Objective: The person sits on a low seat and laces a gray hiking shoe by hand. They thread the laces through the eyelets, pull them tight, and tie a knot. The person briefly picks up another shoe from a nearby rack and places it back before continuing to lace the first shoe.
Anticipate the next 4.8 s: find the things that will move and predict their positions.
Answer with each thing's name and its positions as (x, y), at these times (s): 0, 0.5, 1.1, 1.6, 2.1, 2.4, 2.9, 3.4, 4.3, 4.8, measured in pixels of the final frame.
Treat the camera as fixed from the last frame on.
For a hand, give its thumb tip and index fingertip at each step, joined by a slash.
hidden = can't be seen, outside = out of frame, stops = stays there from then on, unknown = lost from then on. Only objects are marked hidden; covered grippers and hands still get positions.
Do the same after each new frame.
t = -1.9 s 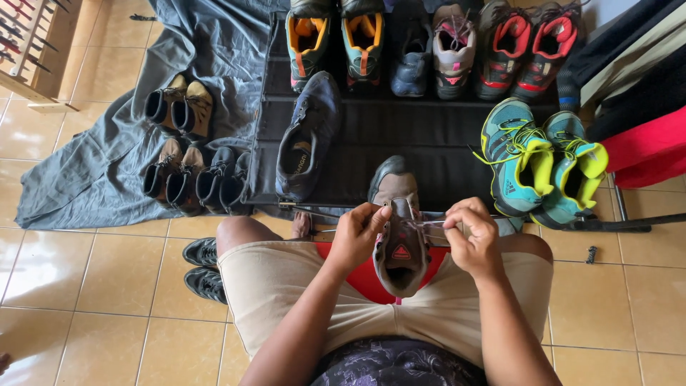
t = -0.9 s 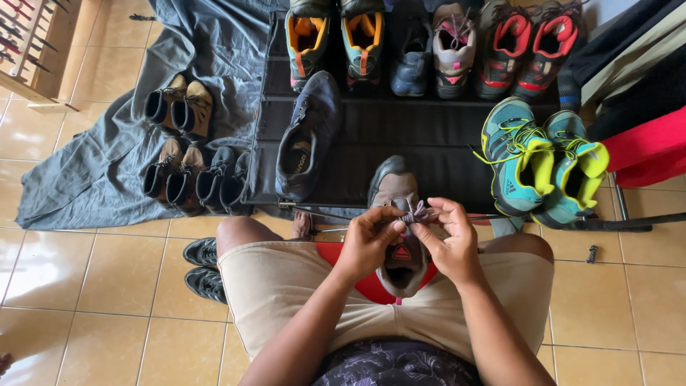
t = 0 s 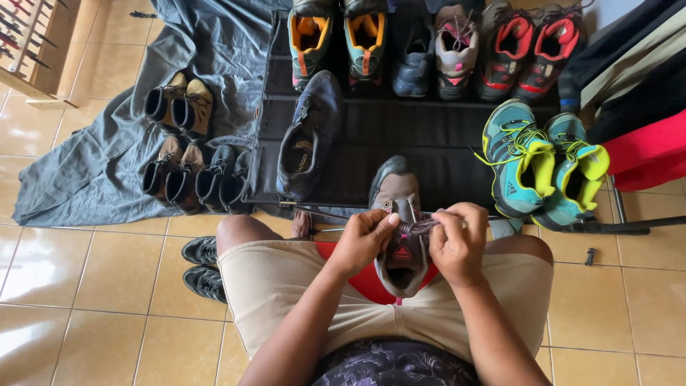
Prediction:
purple-gray shoelace: (416, 226) (418, 211) (417, 208) (415, 215) (406, 213) (409, 220) (402, 220) (416, 202) (439, 211) (405, 187)
left hand: (395, 216)/(395, 233) (393, 217)/(393, 213) (406, 227)/(405, 215) (386, 209)/(387, 222) (375, 205)/(380, 209) (393, 218)/(398, 215) (376, 207)/(379, 206) (367, 197)/(369, 198) (431, 224)/(433, 219) (322, 166)/(329, 185)
right hand: (447, 217)/(435, 216) (434, 216)/(437, 210) (424, 218)/(434, 204) (460, 213)/(468, 205) (447, 224)/(443, 226) (425, 212)/(413, 208) (425, 227)/(421, 227) (477, 204)/(475, 205) (460, 200)/(470, 183) (490, 201)/(482, 191)

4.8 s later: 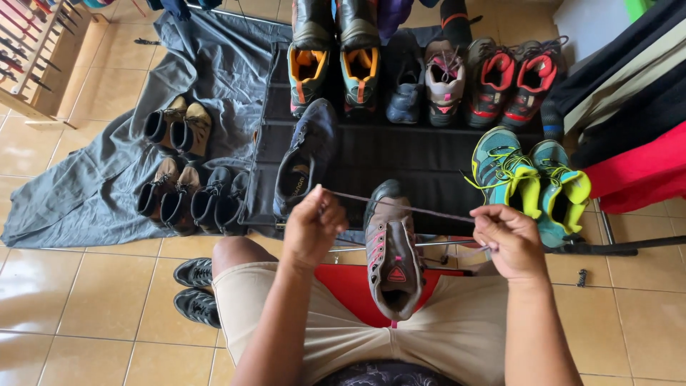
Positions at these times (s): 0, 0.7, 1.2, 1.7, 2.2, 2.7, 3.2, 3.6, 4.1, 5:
purple-gray shoelace: (399, 207) (410, 228) (391, 217) (407, 220) (391, 200) (378, 194) (369, 185) stops
left hand: (319, 187)/(326, 206) (409, 227)/(412, 225) (330, 206)/(331, 204) (393, 222)/(396, 224) (369, 200)/(365, 171) (334, 171)/(330, 177) (404, 236)/(401, 231) (403, 238)/(402, 225) (403, 234)/(402, 224) (386, 225)/(390, 220)
right hand: (480, 220)/(473, 211) (417, 235)/(410, 230) (447, 226)/(441, 225) (435, 211)/(432, 217) (430, 207)/(428, 208) (454, 225)/(448, 224) (423, 216)/(424, 212) (417, 222)/(418, 216) (401, 223)/(405, 220) (404, 234)/(410, 224)

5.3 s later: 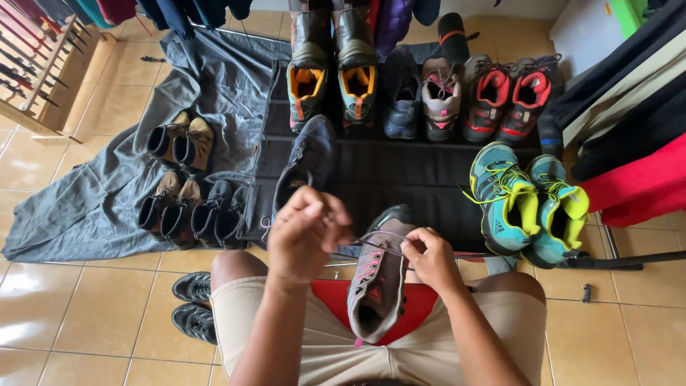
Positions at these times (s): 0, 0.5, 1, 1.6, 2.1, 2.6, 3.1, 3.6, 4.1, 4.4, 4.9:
purple-gray shoelace: (373, 238) (392, 225) (403, 229) (406, 223) (410, 227) (402, 235) (413, 229) (404, 220) (410, 220) stops
left hand: (316, 208)/(320, 214) (342, 249)/(331, 235) (356, 230)/(357, 233) (368, 230)/(368, 232) (376, 233)/(376, 237) (386, 237)/(386, 243) (380, 202)/(391, 208) (386, 239)/(382, 205) (375, 240)/(376, 237) (382, 240)/(381, 241) (380, 239)/(374, 239)
right hand: (405, 243)/(407, 241) (430, 223)/(426, 216) (453, 230)/(450, 224) (449, 234)/(445, 217) (455, 220)/(453, 218) (420, 230)/(415, 230) (367, 259)/(370, 246) (389, 236)/(388, 231) (397, 246)/(396, 230) (393, 253)/(390, 232) (388, 253)/(388, 231)

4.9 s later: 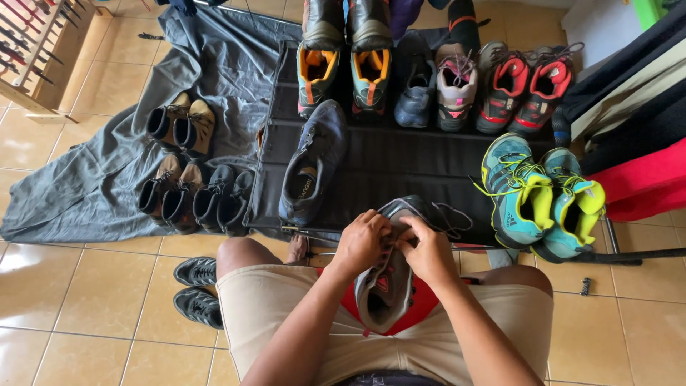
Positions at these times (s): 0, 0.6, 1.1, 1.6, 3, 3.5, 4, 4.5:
purple-gray shoelace: (426, 216) (428, 218) (428, 219) (426, 222) (431, 242) (444, 237) (451, 221) (429, 234)
left hand: (391, 230)/(385, 231) (400, 242)/(391, 232) (393, 244)/(390, 231) (391, 245)/(389, 231) (375, 251)/(377, 248) (413, 242)/(426, 233) (438, 251)/(439, 229) (429, 232)/(430, 224)
right hand: (399, 244)/(399, 222) (397, 242)/(406, 211) (394, 241)/(407, 208) (388, 240)/(393, 221) (467, 247)/(459, 239) (476, 240)/(469, 230) (475, 226)/(466, 219) (442, 239)/(431, 226)

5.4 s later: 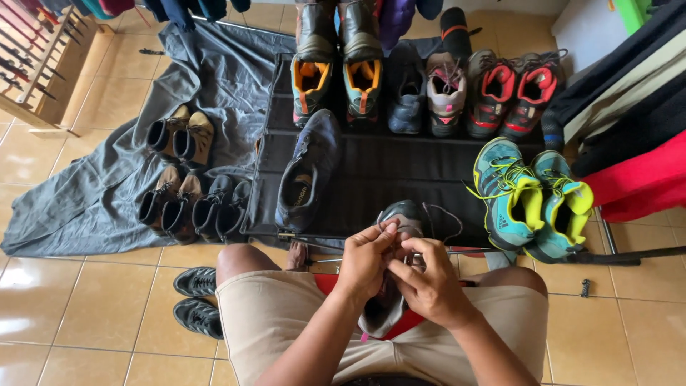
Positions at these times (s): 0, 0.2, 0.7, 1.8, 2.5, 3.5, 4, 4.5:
purple-gray shoelace: (418, 231) (420, 230) (424, 233) (452, 253) (418, 247) (399, 291) (395, 270) (382, 295)
left hand: (394, 228)/(399, 220) (398, 231)/(403, 226) (416, 249)/(404, 266) (411, 268)/(411, 269) (422, 297)/(424, 295) (401, 226)/(399, 201) (404, 312)/(393, 317) (407, 224)/(407, 212)
right hand: (395, 269)/(387, 260) (395, 266)/(392, 261) (418, 244)/(417, 241) (536, 240)/(530, 227) (397, 283)/(400, 264) (433, 363)/(420, 371) (403, 276)/(388, 253) (372, 295)/(381, 301)

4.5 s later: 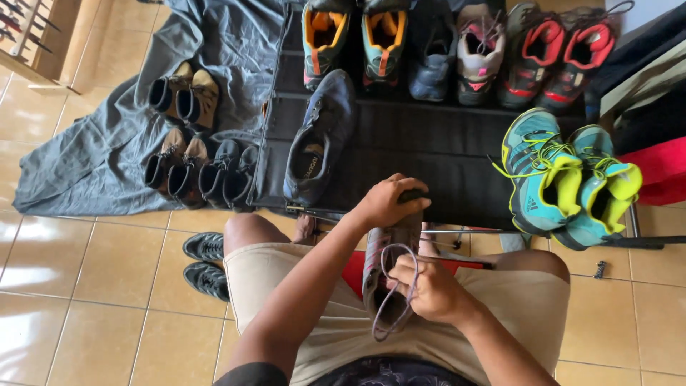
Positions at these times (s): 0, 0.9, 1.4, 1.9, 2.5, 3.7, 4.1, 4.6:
purple-gray shoelace: (397, 281) (431, 274) (453, 255) (441, 254) (407, 247) (412, 251) (406, 241) (420, 235)
left hand: (427, 205)/(427, 191) (416, 253)/(411, 259) (418, 254)/(426, 246) (400, 243)/(405, 232) (293, 209)/(296, 187) (383, 249)/(385, 248) (316, 217)/(312, 197) (399, 213)/(399, 214)
right hand: (385, 281)/(395, 287) (424, 269)/(416, 273) (461, 252)/(447, 251) (471, 249)/(468, 233) (467, 261)/(456, 256) (521, 273)/(509, 264) (515, 254)/(507, 244) (456, 245)/(447, 238)

